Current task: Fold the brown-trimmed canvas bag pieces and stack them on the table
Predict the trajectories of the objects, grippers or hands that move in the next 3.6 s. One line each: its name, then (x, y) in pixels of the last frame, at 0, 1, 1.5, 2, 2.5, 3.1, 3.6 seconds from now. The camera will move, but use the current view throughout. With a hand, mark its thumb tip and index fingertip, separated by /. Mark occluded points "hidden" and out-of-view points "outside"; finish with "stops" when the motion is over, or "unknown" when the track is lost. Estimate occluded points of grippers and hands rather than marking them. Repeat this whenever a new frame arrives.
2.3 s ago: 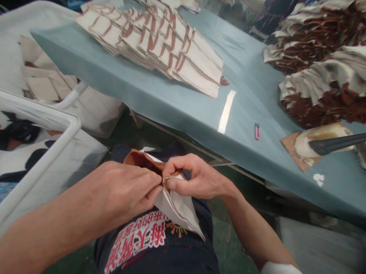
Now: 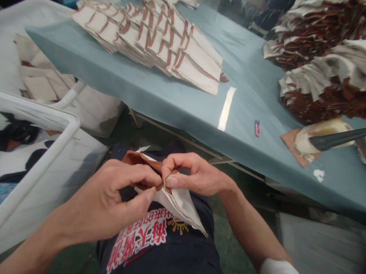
brown-trimmed canvas bag piece: (169, 194) (167, 194) (164, 198) (164, 200) (167, 197) (166, 180) (162, 179)
left hand: (151, 184)/(157, 200) (155, 179)/(158, 191) (157, 179)/(148, 189) (157, 175)/(143, 194) (163, 180)/(149, 199) (154, 167)/(146, 183) (162, 169)/(153, 191)
right hand: (160, 186)/(168, 185) (157, 183)/(165, 182) (145, 191)/(168, 179) (152, 193)/(165, 183) (164, 185)/(158, 168) (159, 162)/(160, 156) (165, 171)/(167, 177)

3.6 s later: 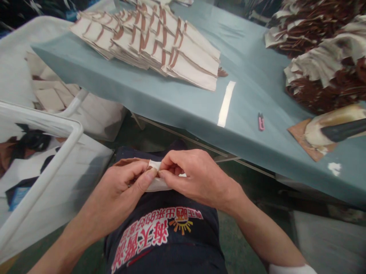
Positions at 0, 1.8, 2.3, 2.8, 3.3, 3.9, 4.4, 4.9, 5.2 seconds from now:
brown-trimmed canvas bag piece: (157, 179) hidden hidden (185, 141) (207, 137) (200, 144) (200, 143) (200, 146) (197, 148)

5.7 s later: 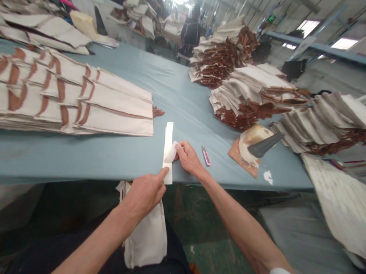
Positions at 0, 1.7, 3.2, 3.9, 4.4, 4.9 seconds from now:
brown-trimmed canvas bag piece: (146, 227) (124, 193) hidden outside outside hidden
white tape strip: (170, 148) (184, 87) outside (101, 257) outside outside
left hand: (157, 182)/(164, 170) (154, 186)/(164, 170) outside unknown
right hand: (175, 145)/(175, 150) (190, 72)/(181, 77) (94, 235)/(116, 217) outside outside unknown

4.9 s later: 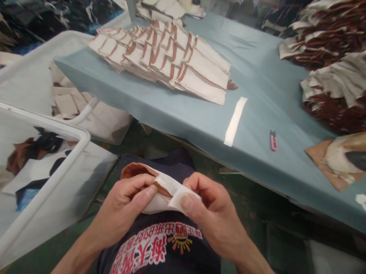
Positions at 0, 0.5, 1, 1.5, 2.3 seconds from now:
brown-trimmed canvas bag piece: (159, 192) (157, 196) (154, 198) (156, 195) (153, 186)
white tape strip: (182, 199) (171, 187) (169, 190) (170, 188) (170, 196)
left hand: (158, 188)/(163, 200) (162, 185)/(167, 195) (159, 184)/(149, 203) (161, 186)/(151, 205) (156, 192)/(162, 202)
right hand: (173, 193)/(183, 205) (163, 186)/(174, 196) (161, 191)/(174, 196) (160, 188)/(175, 193) (159, 184)/(172, 193)

